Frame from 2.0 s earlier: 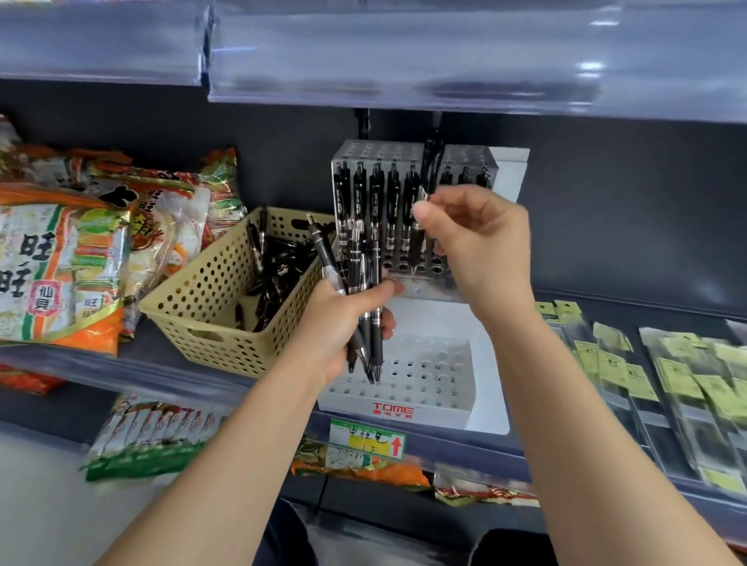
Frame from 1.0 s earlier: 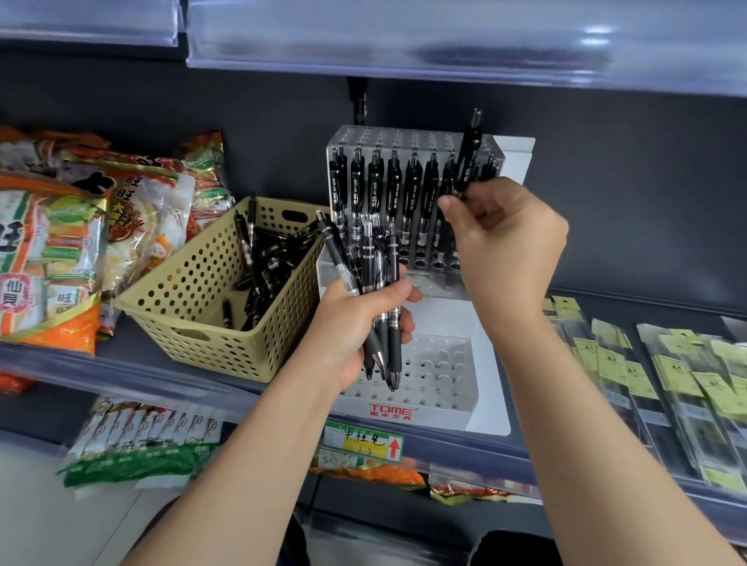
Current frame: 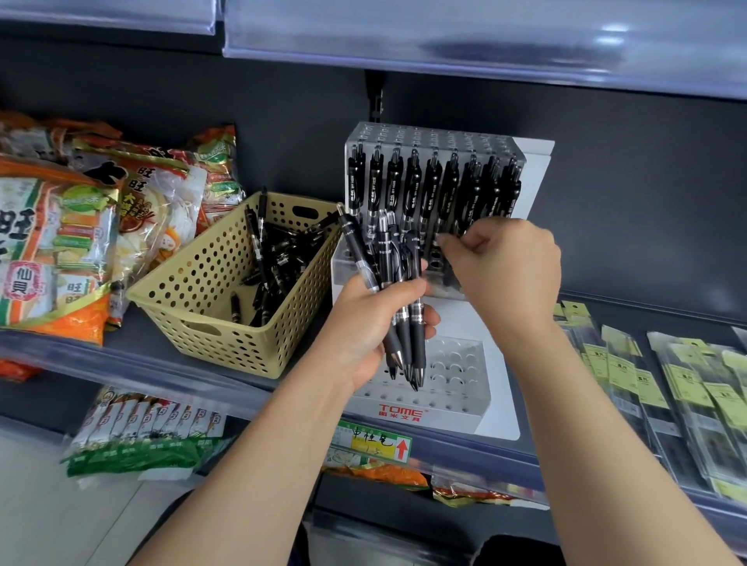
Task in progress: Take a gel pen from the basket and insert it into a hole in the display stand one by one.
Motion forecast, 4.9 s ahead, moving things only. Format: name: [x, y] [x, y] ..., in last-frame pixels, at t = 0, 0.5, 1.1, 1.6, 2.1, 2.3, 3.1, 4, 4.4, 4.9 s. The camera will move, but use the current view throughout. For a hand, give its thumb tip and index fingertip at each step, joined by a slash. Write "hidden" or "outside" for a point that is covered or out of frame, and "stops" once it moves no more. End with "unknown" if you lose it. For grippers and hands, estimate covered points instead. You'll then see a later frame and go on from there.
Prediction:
bunch of black gel pens: [391, 294] [377, 296] [376, 296] [371, 293] [362, 289] [362, 289] [359, 292] [356, 288] [351, 288] [348, 285]
black gel pen: [416, 303] [431, 246] [476, 186] [461, 190] [449, 211] [448, 212] hidden hidden hidden hidden
black gel pen: hidden hidden hidden [391, 287] [384, 287] [386, 288] [410, 246] [447, 186] [434, 210] [436, 212]
left hand: [427, 284]/[423, 274] [421, 276]/[419, 267] [411, 281]/[416, 275] [402, 276]/[403, 278] [395, 273]/[392, 269] [396, 273]/[388, 266] [398, 275]/[388, 265] [385, 265]/[376, 268] stops
right hand: [446, 227]/[463, 259] [426, 210]/[443, 219] [475, 168]/[491, 179] [459, 177]/[465, 188] [446, 209]/[450, 228] [445, 210]/[451, 227] [408, 218]/[411, 219] [451, 166]/[461, 173] [429, 193]/[432, 204] [428, 198]/[434, 225]

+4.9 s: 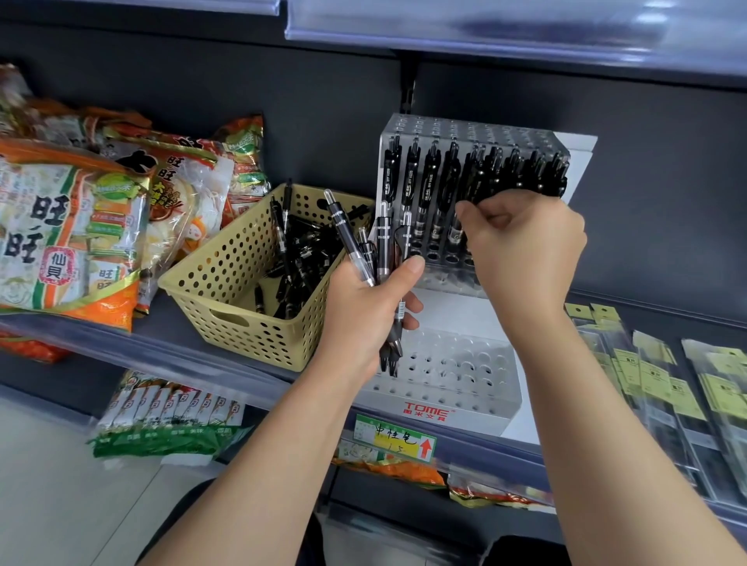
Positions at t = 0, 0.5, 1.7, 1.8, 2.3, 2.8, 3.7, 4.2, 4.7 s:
bunch of black gel pens: [381, 280] [377, 280] [370, 290] [369, 291] [381, 293] [370, 281] [365, 281] [355, 274] [352, 273]
black gel pen: hidden hidden [466, 184] [476, 175] [457, 194] [451, 205] hidden hidden hidden
black gel pen: hidden hidden hidden hidden [393, 290] [387, 278] [389, 276] [445, 172] [436, 189]
left hand: [419, 259]/[408, 265] [417, 258]/[399, 261] [405, 253]/[400, 275] [400, 245]/[400, 277] [397, 258]/[404, 269] [389, 258]/[398, 254] [389, 252]/[395, 246] [370, 235]/[384, 228] [368, 248]/[370, 256]
right hand: [467, 192]/[470, 220] [466, 195]/[477, 219] [463, 164]/[479, 172] [472, 155]/[484, 165] [447, 176]/[461, 194] [435, 195]/[456, 222] [394, 236]/[400, 237] [456, 143]/[463, 153] [439, 167]/[443, 179]

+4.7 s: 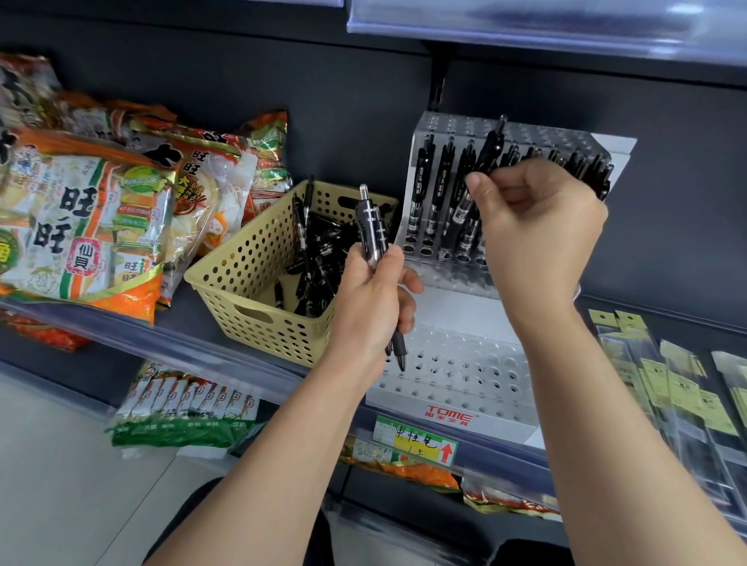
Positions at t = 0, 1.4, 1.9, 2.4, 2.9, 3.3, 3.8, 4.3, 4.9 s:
black gel pen: hidden [406, 278] [431, 207] [462, 172] [448, 189] [448, 201] hidden hidden hidden
black gel pen: hidden [379, 255] [380, 263] [376, 260] [372, 251] [373, 246] [391, 242] [413, 212] [427, 179]
left hand: [398, 248]/[400, 256] [404, 241]/[421, 252] [406, 244]/[425, 258] [387, 236]/[400, 262] [377, 255]/[386, 266] [376, 253]/[387, 264] [386, 243]/[404, 260] [397, 255]/[404, 246] [376, 257]/[379, 242]
right hand: [477, 167]/[480, 179] [407, 227]/[408, 247] [423, 199]/[436, 201] [456, 158]/[467, 155] [438, 179]/[451, 193] [436, 192]/[450, 214] [415, 212]/[418, 238] [417, 177]/[424, 181] [431, 156]/[434, 154]

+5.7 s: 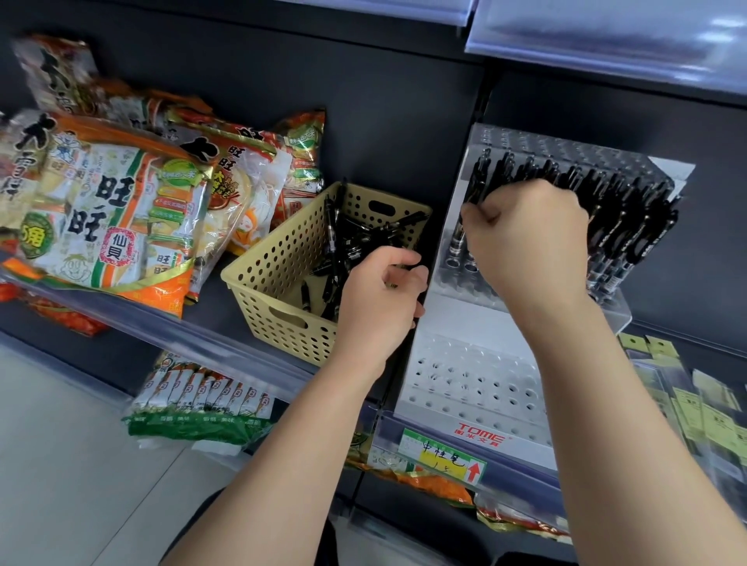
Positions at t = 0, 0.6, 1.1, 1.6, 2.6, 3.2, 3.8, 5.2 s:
black gel pen: [486, 201] [492, 215] [492, 215] [492, 215] [492, 215] [492, 215] [492, 215] hidden
bunch of black gel pens: [348, 245] [348, 245] [348, 245] [360, 274] [350, 231] [346, 191] [334, 195] [312, 181]
left hand: [417, 267]/[425, 256] [371, 236]/[377, 225] [363, 280]/[346, 260] [361, 289]/[357, 286] [358, 232]/[333, 215] [343, 204]/[324, 183] [341, 225]/[349, 220] [345, 174]/[338, 171]
right hand: [477, 200]/[493, 236] [384, 264]/[396, 289] [361, 313]/[372, 319] [361, 310]/[369, 319] [355, 302]/[358, 312] [351, 297]/[359, 309] [332, 197]/[345, 206] [397, 198]/[359, 214]

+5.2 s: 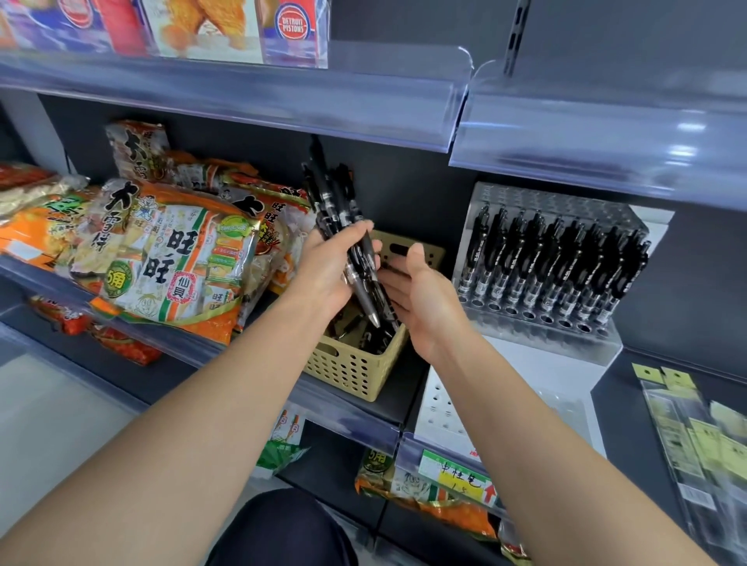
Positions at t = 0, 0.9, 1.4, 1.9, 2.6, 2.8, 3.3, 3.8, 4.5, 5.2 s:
bunch of black gel pens: [345, 239] [398, 288] [416, 321] [446, 339] [433, 356] [407, 333] [381, 321] [424, 338] [456, 342] [503, 361]
black gel pen: hidden [425, 286] [467, 297] [477, 349] hidden hidden hidden hidden hidden hidden
black gel pen: hidden [391, 268] [413, 290] [454, 309] [510, 294] [487, 269] [406, 326] hidden hidden hidden
black gel pen: hidden hidden hidden hidden hidden hidden hidden [459, 359] [542, 303] [660, 268]
black gel pen: hidden hidden hidden hidden hidden hidden hidden hidden [477, 340] [530, 361]
left hand: [370, 228]/[364, 224] [434, 305]/[425, 285] [449, 326]/[452, 313] [480, 373]/[474, 348] [459, 380]/[458, 363] [444, 330]/[448, 307] [395, 294]/[411, 292] [469, 350]/[457, 325] [501, 342]/[493, 333] [553, 363]/[545, 359]
right hand: [411, 246]/[381, 259] [425, 271]/[410, 269] [464, 291]/[469, 299] [473, 284]/[487, 231] [544, 244]/[556, 258] [541, 236]/[556, 254] [414, 337]/[430, 345] [451, 317]/[455, 323] [537, 286]/[541, 282] [660, 249]/[680, 253]

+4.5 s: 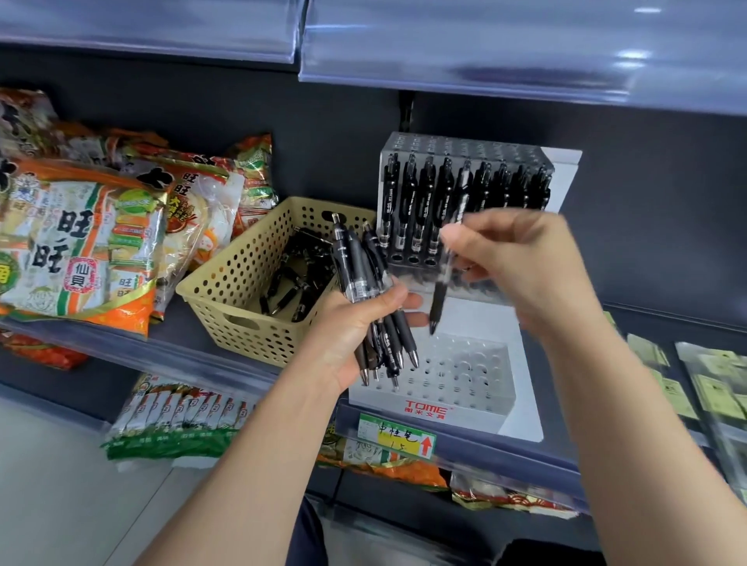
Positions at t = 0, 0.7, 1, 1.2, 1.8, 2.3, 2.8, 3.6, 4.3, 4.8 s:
bunch of black gel pens: [371, 299] [417, 311] [419, 312] [420, 311] [424, 310] [418, 303] [411, 303] [409, 307] [410, 308] [403, 307]
black gel pen: [449, 247] [559, 200] [545, 213] [543, 223] [536, 230] hidden hidden hidden hidden hidden
black gel pen: [392, 294] [443, 309] [445, 308] [445, 307] [448, 306] [455, 299] [479, 261] [529, 228] [525, 231] hidden
left hand: [414, 292]/[409, 285] [462, 307]/[461, 306] [464, 307]/[462, 305] [465, 306]/[462, 304] [471, 306]/[467, 302] [466, 296]/[468, 297] [452, 289]/[460, 297] [445, 293]/[442, 296] [449, 296]/[445, 297] [449, 294]/[450, 292]
right hand: [442, 229]/[448, 226] [557, 179]/[576, 183] [538, 194]/[560, 197] [534, 208]/[553, 212] [525, 225]/[541, 235] [455, 242]/[466, 255] [482, 247]/[492, 242] [523, 213]/[529, 223] [513, 228]/[514, 242] [433, 257]/[453, 285]

